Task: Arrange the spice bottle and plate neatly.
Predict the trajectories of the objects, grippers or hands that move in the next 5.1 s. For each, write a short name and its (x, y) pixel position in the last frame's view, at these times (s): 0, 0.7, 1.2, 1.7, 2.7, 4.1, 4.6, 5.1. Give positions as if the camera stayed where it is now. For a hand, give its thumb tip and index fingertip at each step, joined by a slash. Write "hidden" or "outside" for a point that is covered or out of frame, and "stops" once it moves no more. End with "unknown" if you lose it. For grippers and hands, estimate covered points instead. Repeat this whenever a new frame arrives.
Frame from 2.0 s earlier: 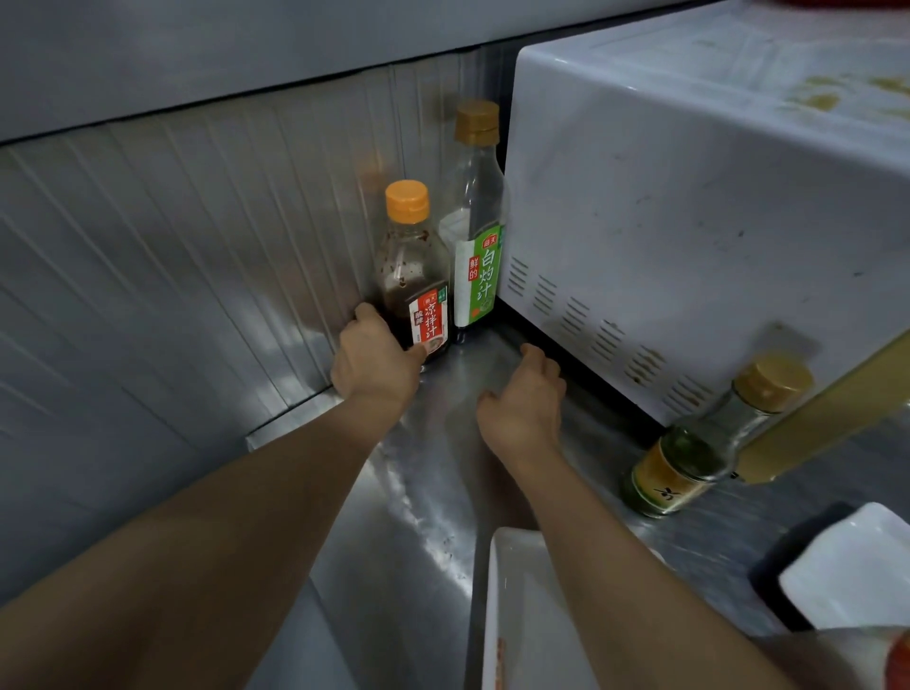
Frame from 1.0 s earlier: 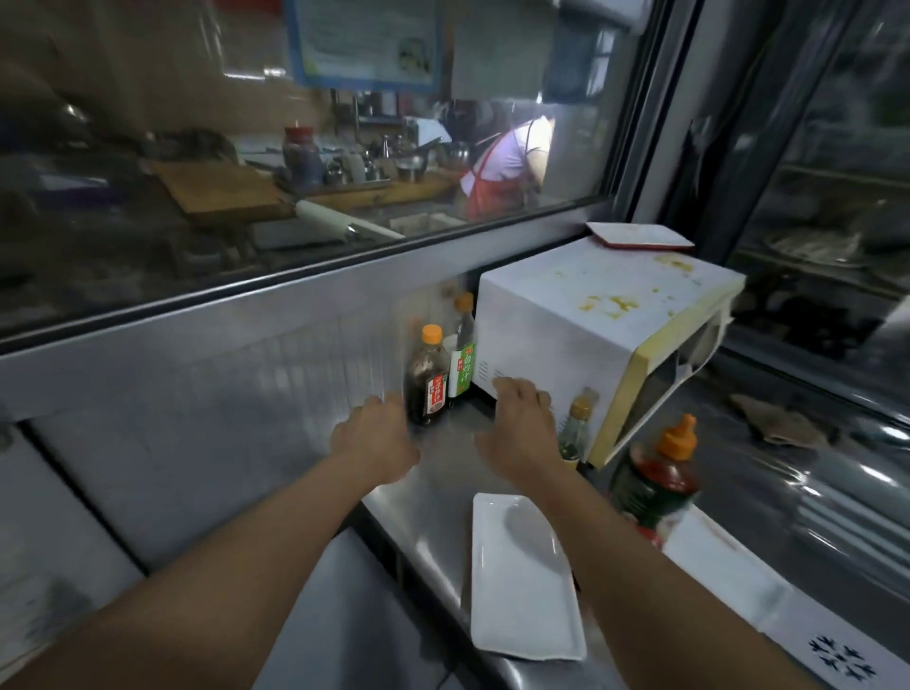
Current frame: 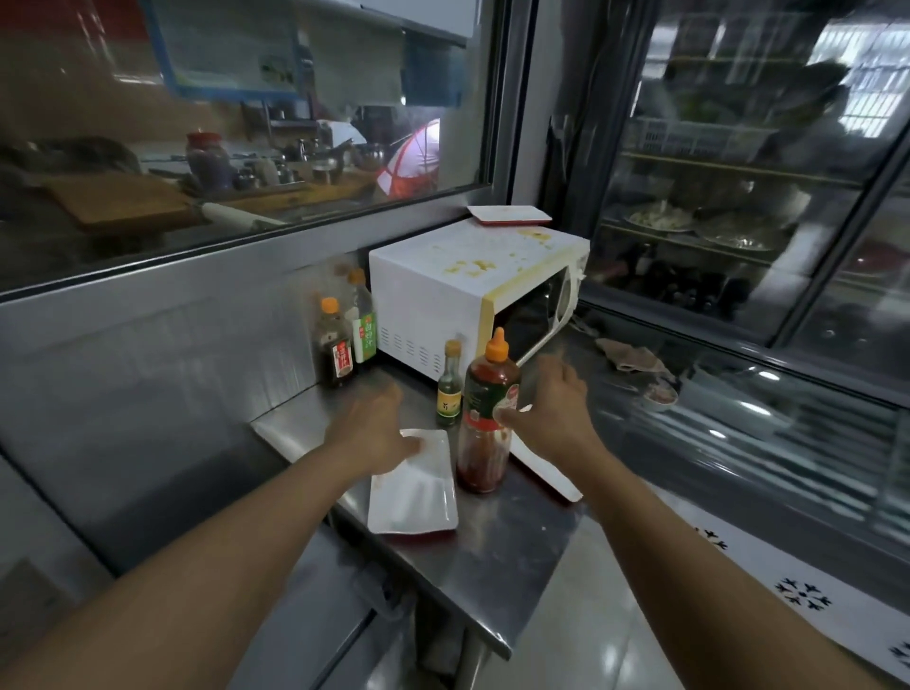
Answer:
small green bottle with gold cap: (449, 387) (449, 387) (449, 387) (450, 384) (315, 346) (310, 354) stops
large red squeeze bottle with orange nozzle: (488, 417) (487, 409) (492, 385) (499, 375) (390, 317) (371, 327) (350, 327) (291, 346)
left hand: (424, 438)/(396, 394) (434, 417)/(421, 380) (446, 381)/(432, 356) (459, 365)/(451, 360) (320, 325)/(309, 329) (313, 338)/(299, 341) (293, 364)/(283, 357) (245, 395)/(239, 378)
right hand: (493, 412)/(530, 371) (467, 413)/(518, 370) (472, 383)/(516, 356) (480, 373)/(524, 349) (371, 310)/(415, 282) (355, 330)/(385, 304) (332, 332)/(364, 305) (267, 348)/(304, 319)

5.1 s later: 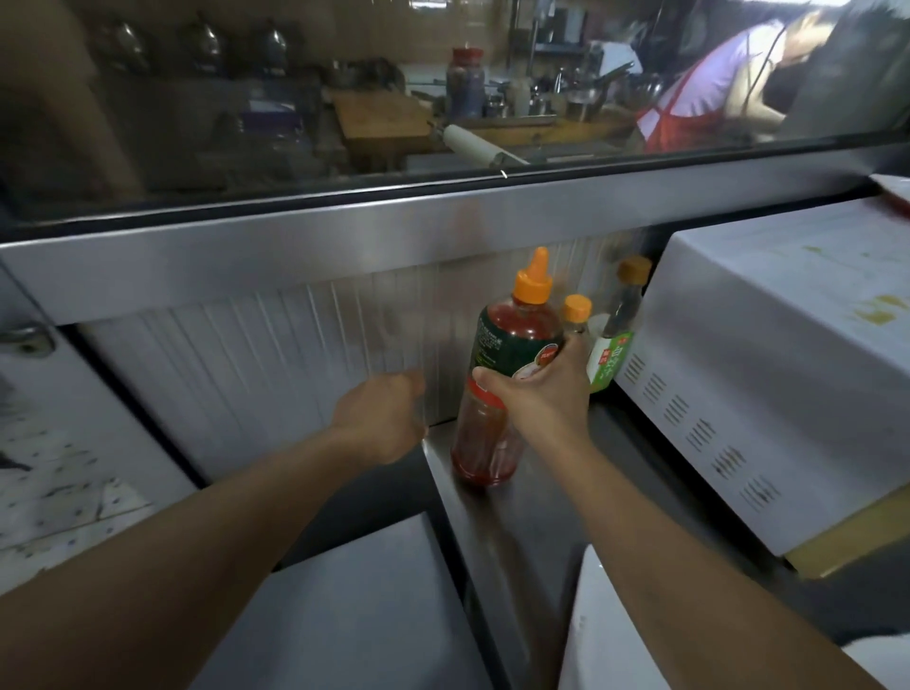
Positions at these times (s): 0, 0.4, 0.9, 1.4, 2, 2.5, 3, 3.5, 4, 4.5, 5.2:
large red squeeze bottle with orange nozzle: (506, 377) (483, 379) (487, 369) (483, 353) (477, 386) stops
left hand: (420, 422)/(420, 389) (414, 439)/(412, 398) (411, 449)/(409, 409) (416, 455)/(413, 418) (455, 507)/(466, 455) outside unknown
right hand: (470, 370)/(537, 332) (442, 379)/(515, 337) (453, 457)/(501, 425) (453, 443)/(502, 412) (518, 566)/(557, 478) outside unknown

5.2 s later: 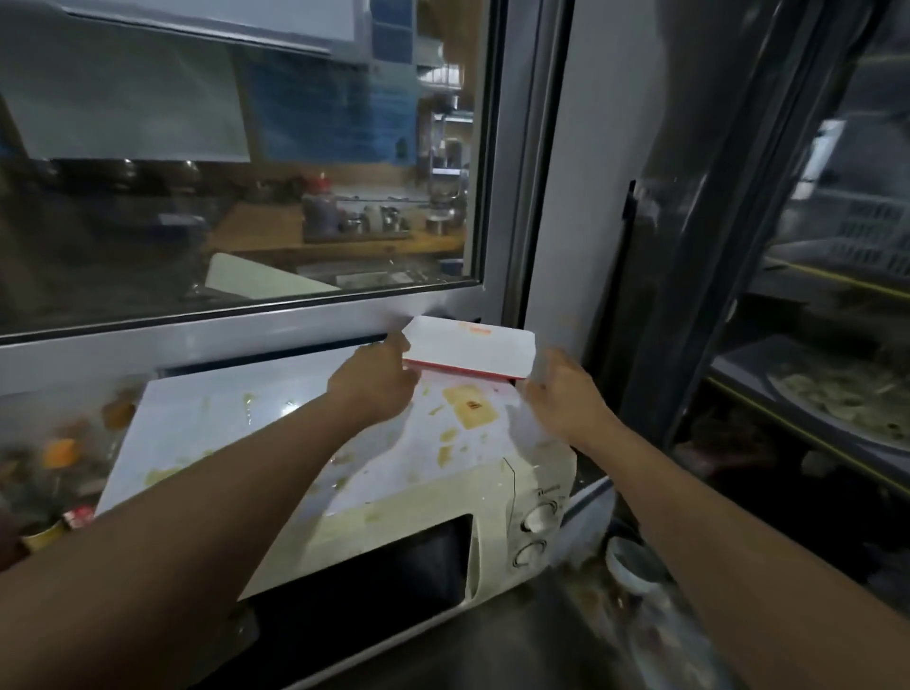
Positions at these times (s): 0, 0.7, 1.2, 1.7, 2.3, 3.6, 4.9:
white rectangular plate with red underside: (468, 349) (466, 348) (450, 332) (330, 386) outside outside outside
left hand: (415, 364)/(403, 341) (393, 341)/(394, 347) (372, 332)/(363, 329) (198, 431)/(179, 438) outside outside outside
right hand: (523, 380)/(535, 361) (526, 359)/(533, 355) (523, 341)/(522, 330) (438, 369)/(431, 351) outside/(194, 641) outside outside

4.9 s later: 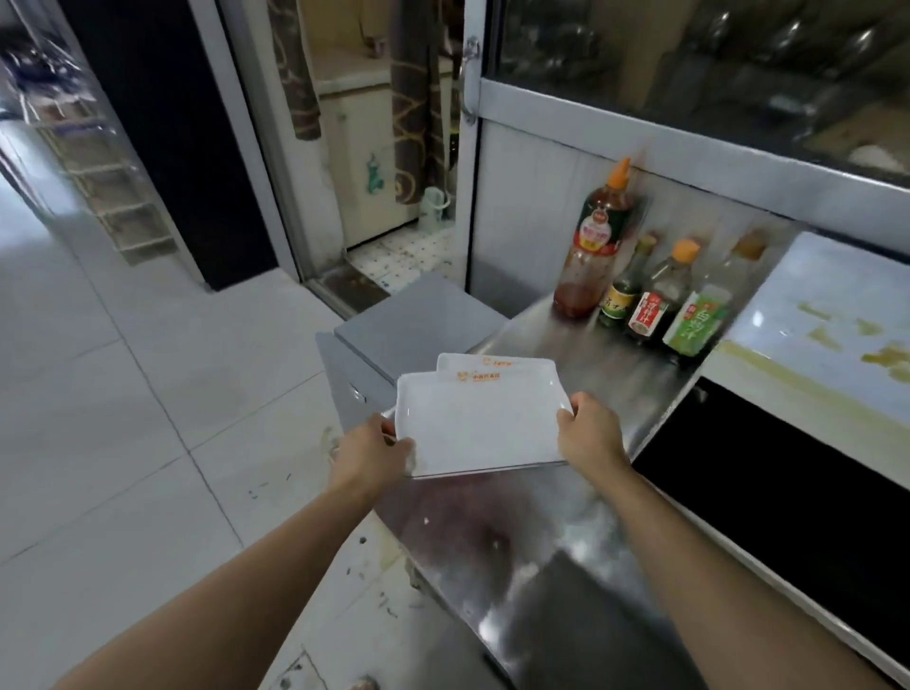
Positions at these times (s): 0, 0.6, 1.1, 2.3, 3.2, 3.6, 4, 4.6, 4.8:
white rectangular plate with red underside: (476, 364) (476, 364) (490, 368) (535, 314) (555, 333) stops
white rectangular plate with red underside: (481, 428) (499, 392) (497, 398) (543, 335) (560, 342) (558, 332) stops
white rectangular plate with red underside: (479, 421) (499, 384) (497, 390) (545, 330) (562, 339) (560, 331) stops
left hand: (406, 440)/(404, 439) (441, 387)/(434, 381) (439, 397)/(431, 387) (491, 304)/(492, 305) (518, 311)/(516, 311) (516, 308)/(515, 300) (535, 284)/(548, 268) (540, 324)/(568, 294) (556, 409)/(591, 366)
right hand: (568, 407)/(570, 409) (576, 386)/(578, 390) (564, 387)/(566, 392) (600, 355)/(597, 365) (610, 361)/(614, 372) (592, 354)/(622, 356) (584, 331)/(616, 310) (581, 365)/(633, 322) (610, 472)/(691, 419)

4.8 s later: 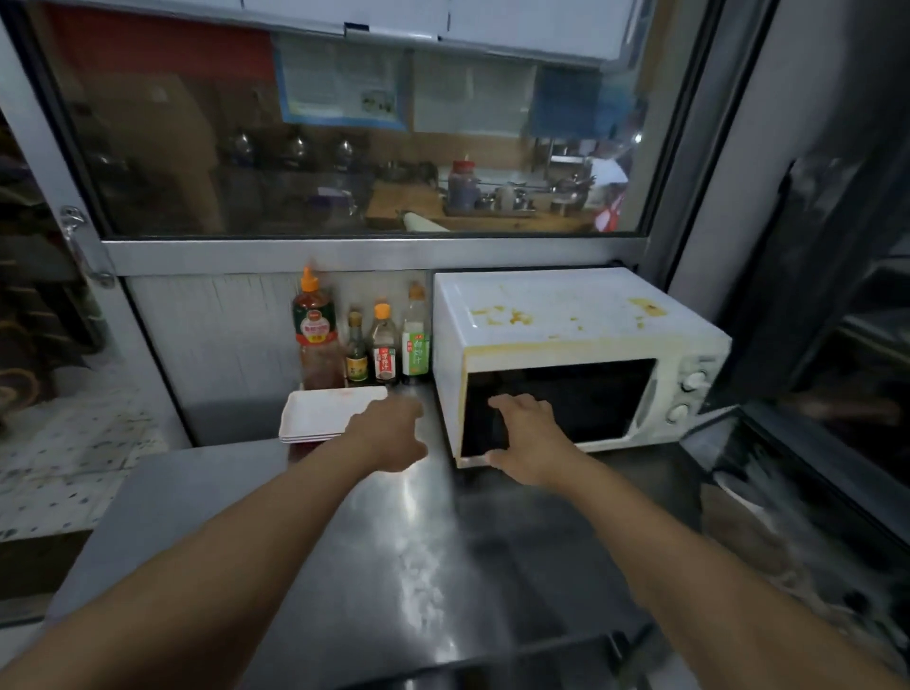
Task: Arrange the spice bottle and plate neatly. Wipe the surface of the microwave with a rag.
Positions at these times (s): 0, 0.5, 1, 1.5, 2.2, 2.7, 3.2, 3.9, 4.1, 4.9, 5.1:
brown rag: (746, 538) (746, 538) (746, 538) (734, 540) (756, 522) (740, 391) (728, 354) (657, 329) (647, 323) (581, 310) (578, 327)
left hand: (427, 447)/(419, 408) (621, 501)/(612, 459) (697, 514)/(689, 484) (701, 512)/(686, 485) (708, 497)/(688, 474) (713, 383)/(718, 398) (717, 346)/(709, 328) (600, 312)/(590, 304) (590, 315)/(581, 311) (548, 322)/(539, 309) (542, 317)/(535, 302)
right hand: (486, 451)/(491, 395) (696, 517)/(711, 468) (799, 551)/(802, 526) (763, 527)/(771, 515) (784, 506)/(764, 495) (773, 373)/(757, 362) (767, 335)/(746, 326) (655, 311)/(651, 297) (643, 306)/(638, 290) (568, 295)/(570, 290) (563, 308)/(549, 301)

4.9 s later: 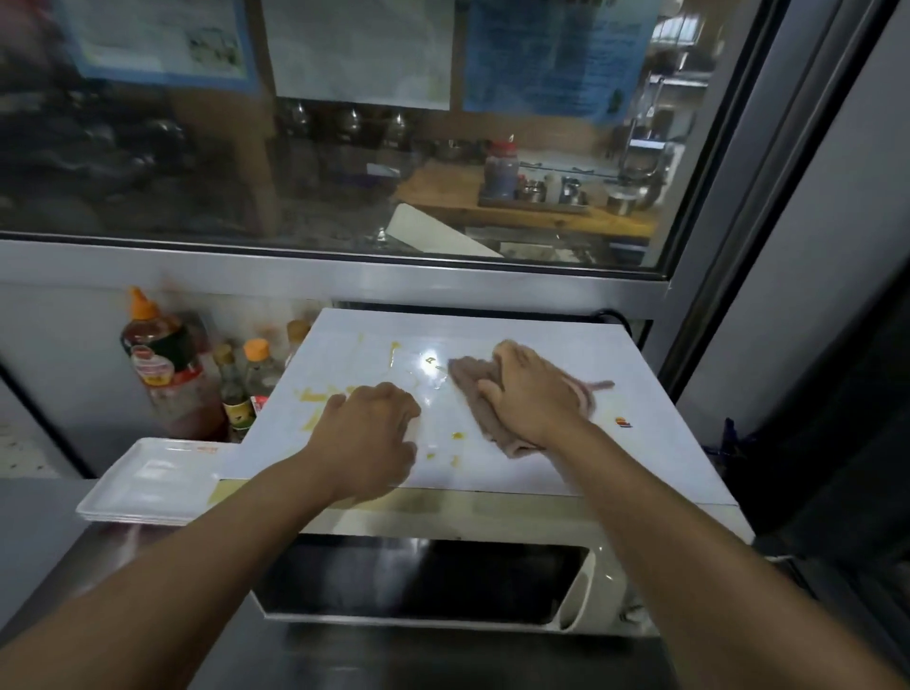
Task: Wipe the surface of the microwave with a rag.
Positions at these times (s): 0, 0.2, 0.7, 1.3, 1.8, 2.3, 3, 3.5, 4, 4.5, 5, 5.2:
brown rag: (512, 403) (479, 444) (411, 415) (377, 359) (331, 457) (307, 470) (502, 496) (600, 508) (630, 503) (651, 448) (644, 453) (669, 444)
left hand: (414, 436)/(418, 404) (403, 427)/(406, 395) (366, 418)/(349, 387) (304, 434)/(289, 383) (257, 455)/(238, 419) (216, 495)/(217, 428) (309, 510)/(326, 458) (421, 505)/(422, 455) (593, 486)/(546, 463) (596, 406)/(577, 396) (585, 430)/(584, 435) (624, 415)/(604, 424)
right hand: (485, 379)/(498, 367) (443, 416)/(430, 396) (369, 419)/(367, 368) (352, 356)/(341, 325) (278, 475)/(282, 416) (229, 492)/(257, 427) (443, 506)/(469, 449) (576, 525)/(566, 443) (656, 463)/(669, 439) (708, 419)/(715, 377) (701, 453)/(706, 434) (731, 417)/(749, 401)

